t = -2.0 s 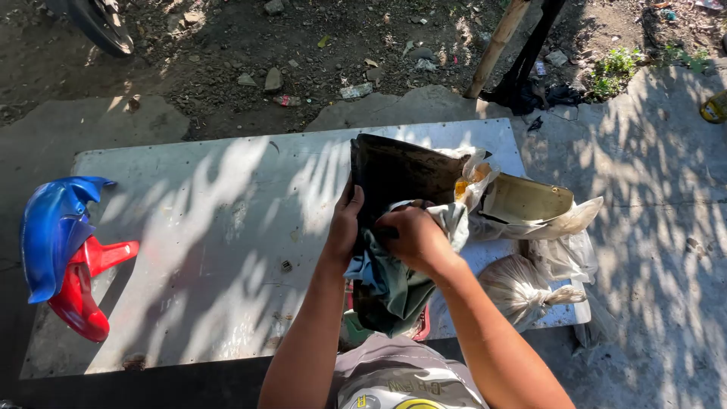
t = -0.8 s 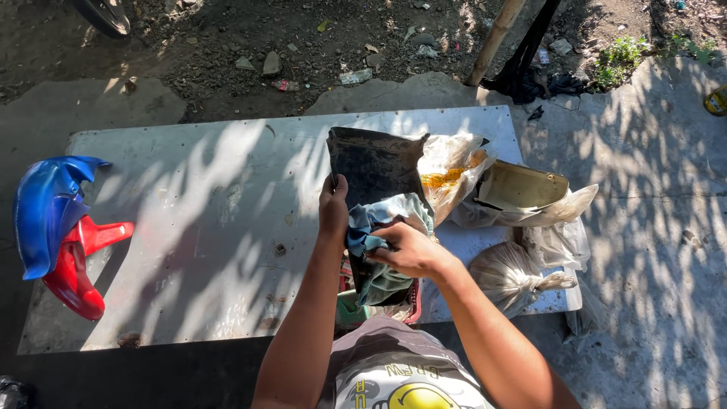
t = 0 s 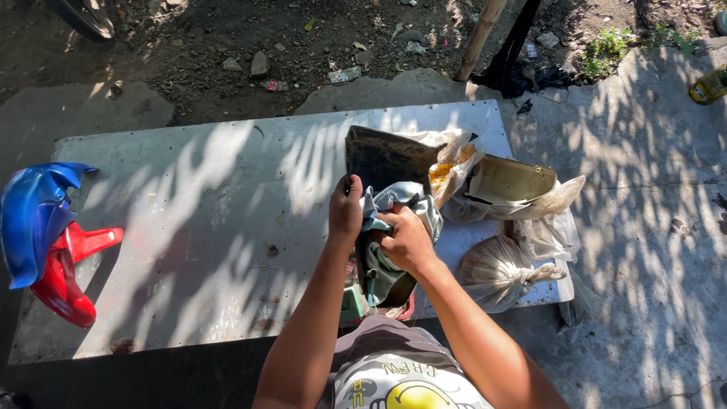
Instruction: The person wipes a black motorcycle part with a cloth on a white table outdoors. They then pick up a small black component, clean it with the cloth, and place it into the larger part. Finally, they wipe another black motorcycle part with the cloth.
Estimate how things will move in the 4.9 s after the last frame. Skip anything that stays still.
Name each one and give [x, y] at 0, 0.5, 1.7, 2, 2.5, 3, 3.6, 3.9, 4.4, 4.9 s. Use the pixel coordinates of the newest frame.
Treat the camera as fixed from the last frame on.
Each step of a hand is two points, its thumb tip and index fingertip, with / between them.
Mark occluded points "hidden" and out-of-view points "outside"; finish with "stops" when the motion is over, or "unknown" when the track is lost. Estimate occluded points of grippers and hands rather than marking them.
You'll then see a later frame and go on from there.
black motorcycle side cover: [389, 182] [376, 184] [429, 177] [427, 190] [442, 204] [442, 209] [443, 202] [435, 206] [442, 201] [437, 211]
pale blue-green cloth: [398, 227] [394, 224] [425, 230] [409, 208] [393, 247] [395, 252] [387, 242] [381, 257] [372, 248] [374, 262]
left hand: [355, 175]/[355, 177] [354, 183]/[333, 181] [364, 181]/[371, 170] [341, 174]/[363, 170] [351, 173]/[364, 179] [359, 176]/[375, 184] [352, 170]/[369, 177] [360, 174]/[375, 190] [346, 174]/[373, 182] [360, 181]/[380, 194]
right hand: [379, 238]/[379, 231] [388, 223]/[382, 214] [373, 249]/[373, 244] [403, 183]/[410, 187] [371, 215]/[365, 198] [382, 216]/[385, 209] [373, 219]/[382, 190] [358, 231]/[351, 213] [373, 210]/[373, 198] [360, 213]/[364, 209]

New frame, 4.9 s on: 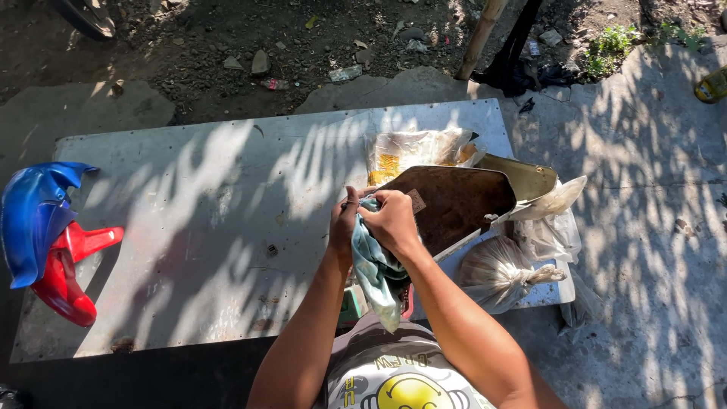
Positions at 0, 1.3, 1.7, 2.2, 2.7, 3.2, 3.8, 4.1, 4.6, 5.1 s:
black motorcycle side cover: [438, 208] [435, 203] [440, 205] [426, 211] [441, 210] [447, 211] [428, 186] [421, 205] [433, 202] [419, 199]
pale blue-green cloth: [375, 259] [387, 233] [384, 235] [409, 209] [406, 212] [410, 206] [372, 221] [419, 192] [390, 195] [380, 215]
left hand: [360, 178]/[381, 190] [357, 175]/[375, 173] [361, 181]/[380, 181] [367, 181]/[378, 186] [376, 183]/[388, 190] [373, 180]/[387, 182] [350, 167]/[367, 169] [356, 169]/[373, 169] [357, 171]/[362, 207] [343, 172]/[356, 204]
right hand: [361, 210]/[365, 205] [408, 188]/[411, 181] [396, 197]/[398, 187] [437, 174]/[444, 168] [424, 177]/[426, 169] [426, 177]/[429, 161] [376, 201]/[359, 188] [443, 194]/[436, 178] [408, 203]/[407, 181] [396, 223]/[384, 199]

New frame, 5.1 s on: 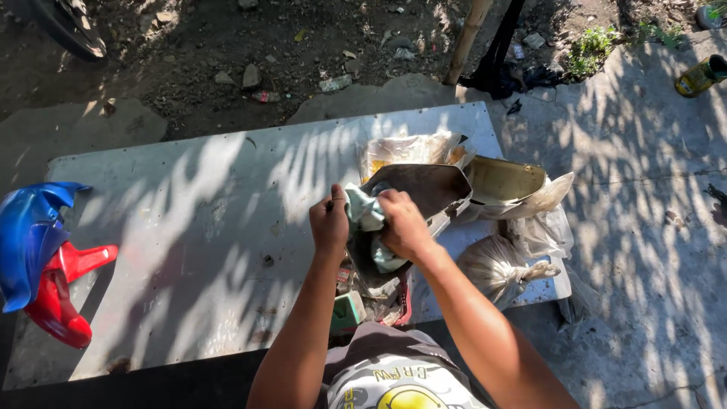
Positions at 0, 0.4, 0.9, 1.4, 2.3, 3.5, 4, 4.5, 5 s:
black motorcycle side cover: [409, 204] [406, 202] [390, 219] [387, 193] [359, 194] [243, 188] [230, 200] [250, 211] [254, 220]
pale blue-green cloth: [371, 222] [370, 230] [426, 176] [360, 232] [378, 209] [282, 175] [282, 182] [272, 194] [293, 196]
left hand: [333, 181]/[347, 213] [342, 182]/[352, 214] [329, 192]/[342, 194] [327, 189]/[341, 191] [354, 190]/[340, 177] [190, 224]/[186, 206] [190, 229]/[206, 208] [185, 232]/[210, 212] [195, 233]/[239, 236]
right hand: [388, 229]/[374, 206] [362, 251]/[362, 212] [435, 201]/[439, 177] [364, 245]/[354, 222] [356, 228]/[366, 227] [261, 182]/[267, 182] [261, 187]/[268, 191] [246, 201]/[256, 208] [269, 202]/[280, 210]

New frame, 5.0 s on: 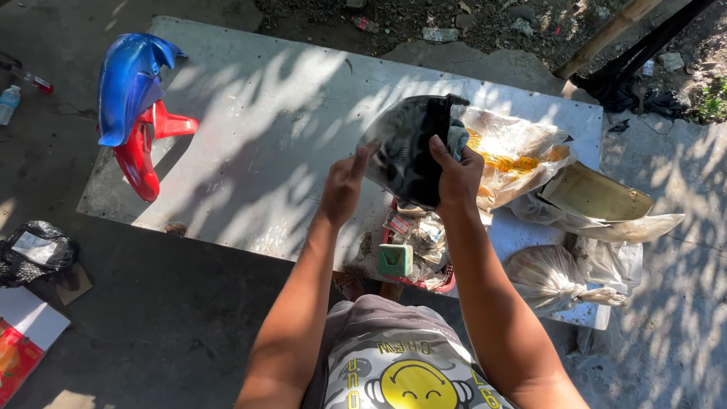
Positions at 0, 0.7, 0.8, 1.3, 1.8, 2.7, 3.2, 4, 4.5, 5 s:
black motorcycle side cover: [411, 148] [440, 147] [447, 147] [476, 139] [535, 117] [546, 118] [590, 147] [603, 196] [564, 136] [543, 109]
pale blue-green cloth: [457, 139] [523, 159] [541, 166] [570, 173] [601, 195] [645, 139] [656, 145] [597, 153] [546, 222] [602, 172]
left hand: [362, 140]/[388, 158] [373, 140]/[350, 116] [370, 128]/[335, 116] [425, 129]/[440, 123] [548, 144]/[537, 132] [539, 183]/[539, 162] [574, 209]/[553, 203] [542, 240]/[526, 233] [522, 153]/[509, 129] [563, 173]/[476, 88]
right hand: [430, 136]/[435, 148] [512, 148]/[494, 146] [532, 162]/[513, 152] [562, 161]/[543, 160] [648, 164]/[645, 165] [647, 147]/[647, 158] [657, 130]/[668, 134] [617, 181]/[597, 174] [578, 151]/[572, 143] [608, 130]/[599, 151]

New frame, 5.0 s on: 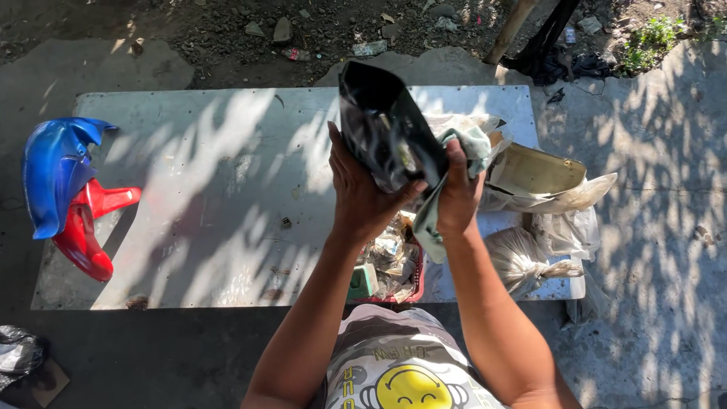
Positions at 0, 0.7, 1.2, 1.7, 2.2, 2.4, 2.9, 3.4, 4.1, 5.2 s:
black motorcycle side cover: [389, 131] [378, 184] [375, 202] [378, 190] [374, 196] [380, 190] [388, 184] [379, 137] [197, 178] [210, 212]
pale blue-green cloth: [454, 176] [492, 160] [382, 145] [402, 187] [406, 179] [482, 153] [469, 218] [445, 223] [292, 221] [236, 202]
left hand: [424, 184]/[331, 123] [365, 184]/[353, 147] [369, 188]/[367, 155] [380, 180]/[371, 139] [373, 184]/[353, 144] [358, 184]/[337, 142] [339, 170]/[343, 143] [394, 214]/[395, 219] [181, 242]/[183, 234] [200, 239]/[197, 236]
right hand: [447, 138]/[447, 158] [446, 150]/[438, 157] [360, 201]/[370, 192] [390, 231]/[406, 210] [409, 200]/[413, 206] [472, 170]/[470, 179] [450, 194]/[451, 203] [438, 196]/[439, 207] [273, 215]/[286, 209] [231, 213]/[236, 213]

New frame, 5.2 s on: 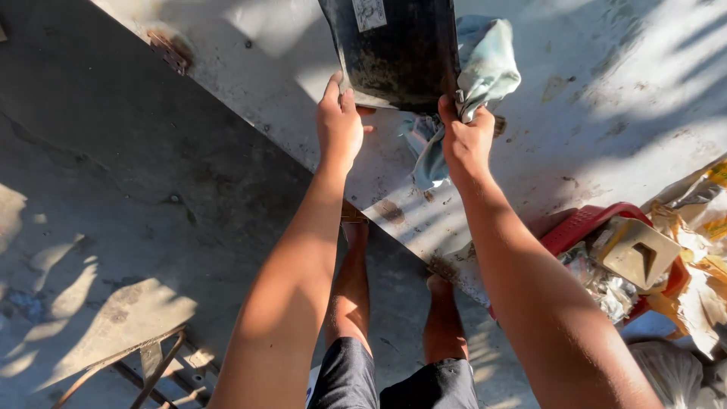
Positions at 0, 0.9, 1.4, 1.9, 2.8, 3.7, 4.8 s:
black motorcycle side cover: [395, 45] [361, 29] stops
pale blue-green cloth: [471, 85] [489, 144] [482, 189] [482, 185] outside hidden hidden
small black clip component: [499, 125] [499, 125] [499, 125] [497, 140] outside hidden hidden
left hand: [349, 93]/[341, 72] [345, 98]/[312, 72] [473, 117]/[475, 110] [490, 141]/[496, 130] outside unknown
right hand: [445, 101]/[445, 101] [525, 163]/[523, 171] [499, 147]/[509, 157] [501, 147]/[497, 144] outside unknown

